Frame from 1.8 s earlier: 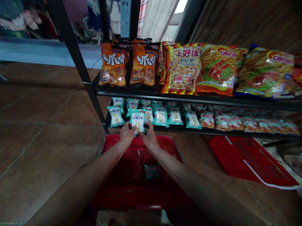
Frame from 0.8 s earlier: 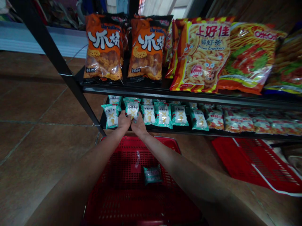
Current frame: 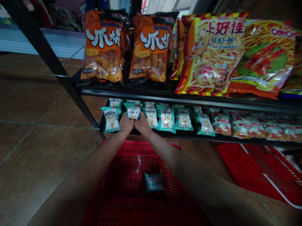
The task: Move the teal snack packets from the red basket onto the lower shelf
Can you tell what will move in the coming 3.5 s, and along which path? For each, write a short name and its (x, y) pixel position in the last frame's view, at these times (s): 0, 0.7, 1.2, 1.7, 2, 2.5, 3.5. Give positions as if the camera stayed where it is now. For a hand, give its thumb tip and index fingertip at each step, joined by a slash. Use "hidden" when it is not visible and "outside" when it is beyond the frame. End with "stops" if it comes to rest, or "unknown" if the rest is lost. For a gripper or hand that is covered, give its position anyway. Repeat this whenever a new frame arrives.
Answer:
teal snack packet: (111, 119) (111, 119) (111, 119) (111, 119) (111, 119) (111, 119) (112, 110)
left hand: (132, 118)/(128, 113) (133, 118)/(128, 111) (133, 116)/(127, 109) (132, 116)/(125, 108) (131, 116)/(124, 108) (127, 119)/(125, 109) (110, 113)/(104, 105)

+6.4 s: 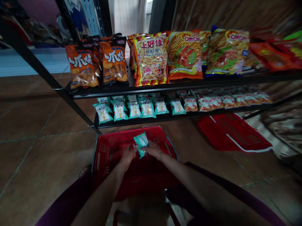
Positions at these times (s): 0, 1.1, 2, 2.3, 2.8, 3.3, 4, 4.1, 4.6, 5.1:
teal snack packet: (141, 144) (141, 139) (139, 141) (146, 144) (145, 146) (151, 146) (152, 146) (152, 148) (146, 156) (131, 138)
left hand: (138, 147)/(135, 145) (135, 142)/(135, 139) (130, 140)/(127, 140) (139, 149)/(136, 148) (136, 146)/(132, 147) (140, 151)/(135, 155) (141, 158)/(141, 164) (142, 160)/(141, 166) (145, 148)/(144, 144) (123, 132)/(124, 131)
right hand: (142, 148)/(145, 145) (140, 149)/(141, 135) (147, 135)/(150, 134) (149, 133)/(151, 132) (150, 132)/(149, 131) (155, 125)/(155, 131) (150, 125)/(153, 132) (149, 126)/(151, 132) (140, 135)/(141, 141) (145, 133)/(146, 131)

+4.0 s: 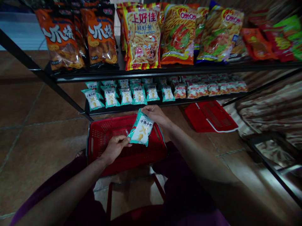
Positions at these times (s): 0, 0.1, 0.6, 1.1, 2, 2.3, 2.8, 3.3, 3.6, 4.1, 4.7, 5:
teal snack packet: (142, 128) (141, 129) (135, 136) (122, 122) (122, 123) (120, 125) (119, 125) (130, 137) (132, 126) (135, 118) (133, 121) (132, 121)
left hand: (131, 138)/(132, 143) (132, 140)/(131, 145) (135, 130)/(134, 127) (115, 116)/(116, 116) (109, 115)/(109, 114) (109, 115)/(107, 116) (108, 112)/(108, 115) (126, 119)/(126, 122) (115, 115)/(118, 117) (134, 133)/(135, 133) (137, 134)/(136, 136) (137, 135)/(136, 136)
right hand: (141, 110)/(143, 116) (139, 110)/(142, 116) (130, 119)/(131, 124) (135, 117)/(137, 115) (133, 123)/(138, 124) (131, 124)/(136, 125) (131, 131)/(131, 127) (129, 119)/(129, 121) (137, 112)/(138, 113) (144, 108)/(144, 109) (141, 110)/(140, 110) (140, 109)/(140, 109)

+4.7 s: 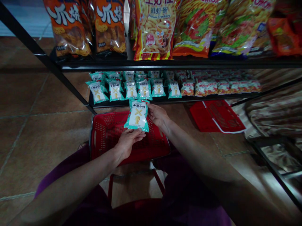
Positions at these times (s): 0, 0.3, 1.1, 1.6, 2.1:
teal snack packet: (138, 116) (138, 116) (135, 127) (135, 129) (128, 121)
left hand: (142, 129)/(142, 130) (142, 129)/(141, 131) (123, 112)/(125, 114) (127, 115)/(127, 118) (118, 110)/(117, 113)
right hand: (146, 104)/(146, 105) (146, 104)/(147, 104) (137, 112)/(137, 113) (136, 113)/(136, 115) (135, 116)/(134, 115)

